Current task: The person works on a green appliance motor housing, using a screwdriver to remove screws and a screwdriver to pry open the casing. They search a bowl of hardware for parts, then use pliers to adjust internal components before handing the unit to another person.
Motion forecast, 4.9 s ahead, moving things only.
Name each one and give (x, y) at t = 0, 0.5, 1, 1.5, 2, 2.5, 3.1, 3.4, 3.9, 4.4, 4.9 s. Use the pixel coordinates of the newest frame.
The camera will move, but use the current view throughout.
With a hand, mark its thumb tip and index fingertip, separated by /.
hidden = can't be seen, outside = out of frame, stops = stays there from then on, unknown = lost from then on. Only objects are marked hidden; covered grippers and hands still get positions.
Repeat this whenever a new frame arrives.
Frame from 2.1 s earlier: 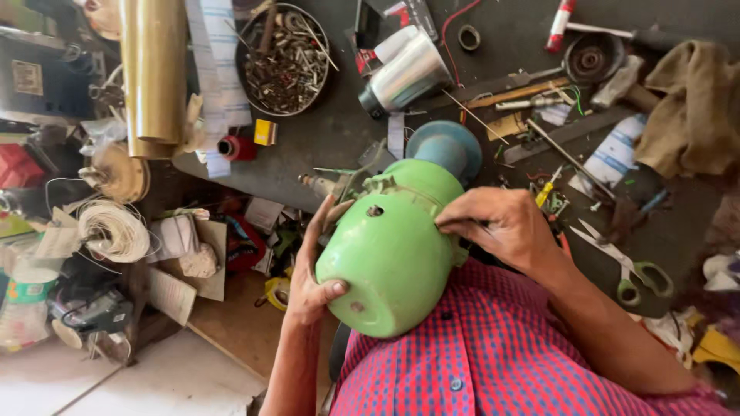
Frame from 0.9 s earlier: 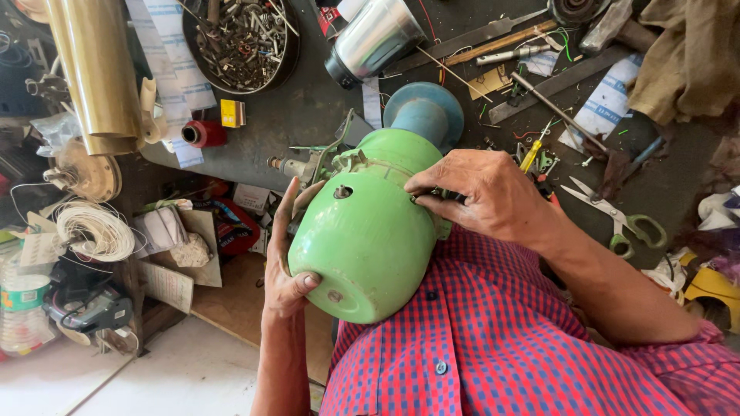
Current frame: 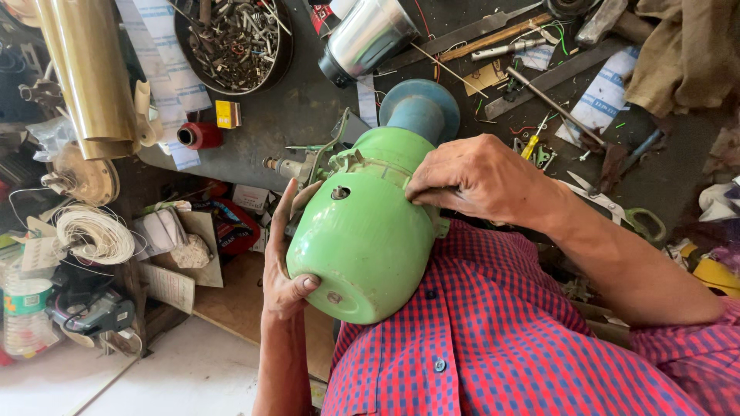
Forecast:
green motor housing with blue base: (371, 217) (372, 215) (372, 219) (371, 220) (372, 220) (376, 217) (383, 207) stops
left hand: (315, 281)/(295, 180) (318, 280)/(296, 180) (320, 283)/(297, 179) (320, 284)/(299, 181) (320, 284)/(300, 181) (325, 282)/(303, 179) (326, 269)/(302, 176) (328, 269)/(302, 173) (326, 262)/(301, 169) stops
right hand: (422, 207)/(409, 192) (421, 203)/(412, 191) (420, 205)/(415, 192) (416, 205)/(415, 192) (416, 207)/(416, 191) (416, 203)/(422, 194) (416, 201)/(423, 188) stops

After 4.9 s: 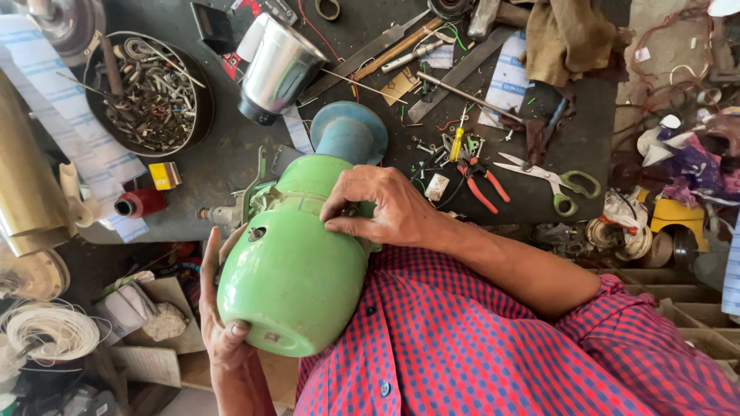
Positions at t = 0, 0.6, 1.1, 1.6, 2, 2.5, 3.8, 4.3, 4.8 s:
green motor housing with blue base: (304, 244) (304, 243) (304, 244) (305, 240) (305, 242) (338, 198) hidden (385, 125) (385, 125)
left hand: (244, 324)/(216, 230) (242, 324)/(216, 231) (243, 325)/(216, 231) (235, 323)/(213, 226) (223, 333)/(206, 232) (263, 264)/(216, 188) (206, 246)/(209, 268) (189, 247)/(216, 255) (193, 252)/(220, 261)
right hand: (330, 229)/(329, 216) (329, 232)/(328, 218) (333, 230)/(331, 219) (442, 124)/(446, 117) (484, 143)/(487, 135) (399, 198)/(397, 163) unknown

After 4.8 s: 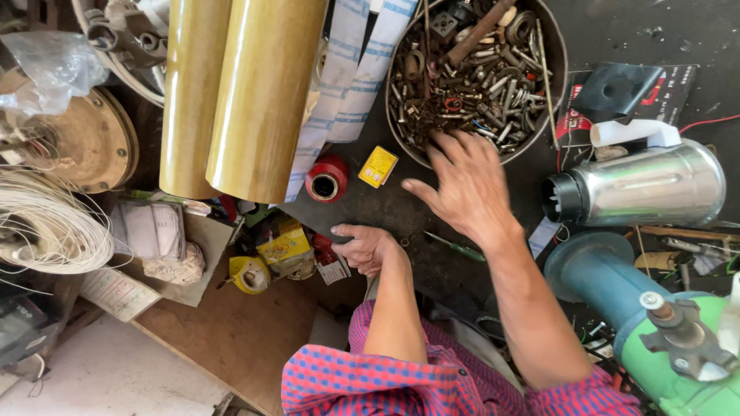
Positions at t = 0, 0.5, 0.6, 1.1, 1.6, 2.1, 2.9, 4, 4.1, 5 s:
right hand: (407, 183)/(434, 144) (467, 140)/(465, 125) (456, 136)/(455, 125) (454, 133)/(466, 97) (476, 93)/(492, 66) (440, 142)/(451, 133) (444, 138)/(439, 130) (424, 163)/(434, 133) (406, 168)/(422, 126) (428, 182)/(442, 161)

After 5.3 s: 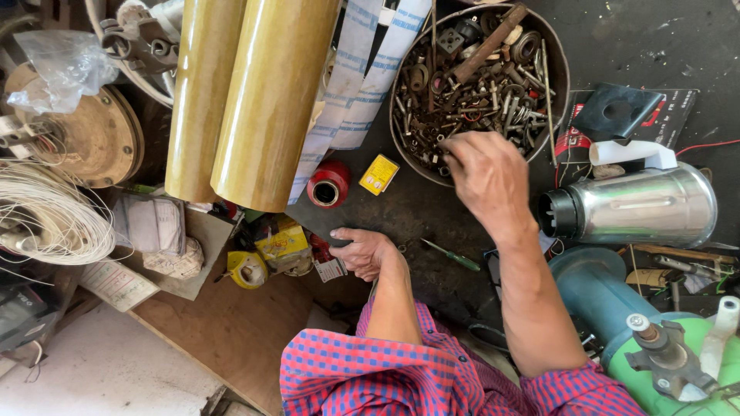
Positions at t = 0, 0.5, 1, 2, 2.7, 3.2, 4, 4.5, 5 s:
right hand: (444, 159)/(444, 145) (470, 162)/(459, 155) (450, 162)/(456, 149) (427, 155)/(428, 143) (446, 156)/(449, 146) (437, 162)/(430, 153) (408, 136)/(426, 69) (460, 99)/(446, 87) (450, 142)/(438, 146)

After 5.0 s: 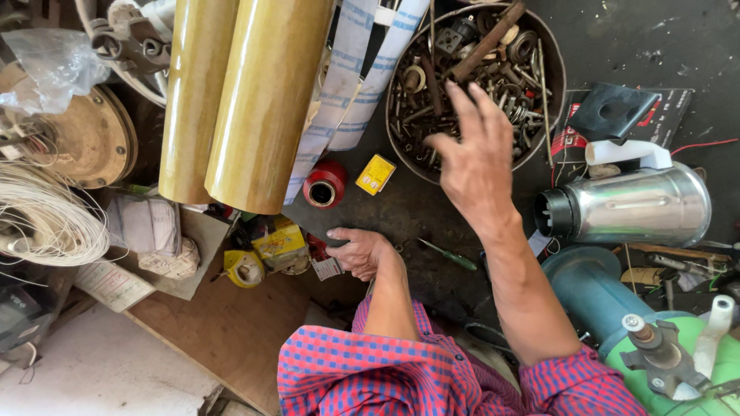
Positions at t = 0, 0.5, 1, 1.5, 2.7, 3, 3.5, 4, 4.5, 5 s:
long rusty metal bar: (487, 42) (487, 42) (487, 42) (487, 42) (491, 35) (505, 44) stops
short rusty metal rod: (434, 87) (434, 87) (434, 87) (434, 87) (445, 77) (487, 77) (500, 70) stops
right hand: (445, 144)/(433, 147) (438, 172)/(419, 152) (427, 174)/(418, 155) (422, 180)/(429, 152) (459, 75)/(459, 69) (507, 77)/(486, 66) (424, 167)/(414, 150) (426, 169)/(415, 151) (396, 106)/(412, 55) (449, 139)/(460, 131)

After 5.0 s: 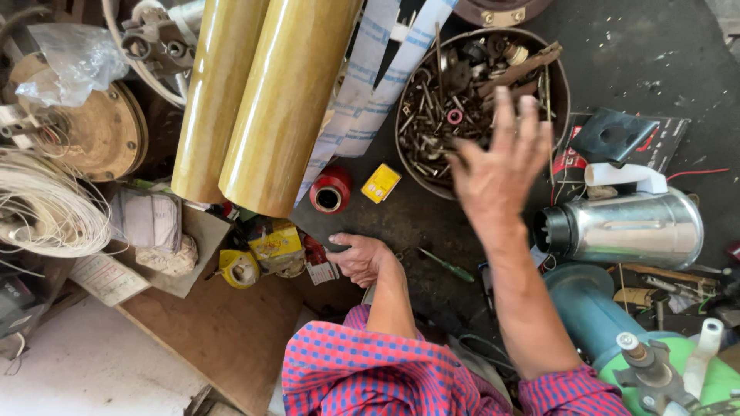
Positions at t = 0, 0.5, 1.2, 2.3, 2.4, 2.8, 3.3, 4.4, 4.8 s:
right hand: (448, 155)/(459, 148) (420, 124)/(419, 112) (462, 143)/(469, 138) (420, 154)/(423, 138) (427, 158)/(434, 147) (463, 164)/(458, 156) (463, 168)/(464, 141) (439, 154)/(440, 145) (462, 143)/(463, 147)

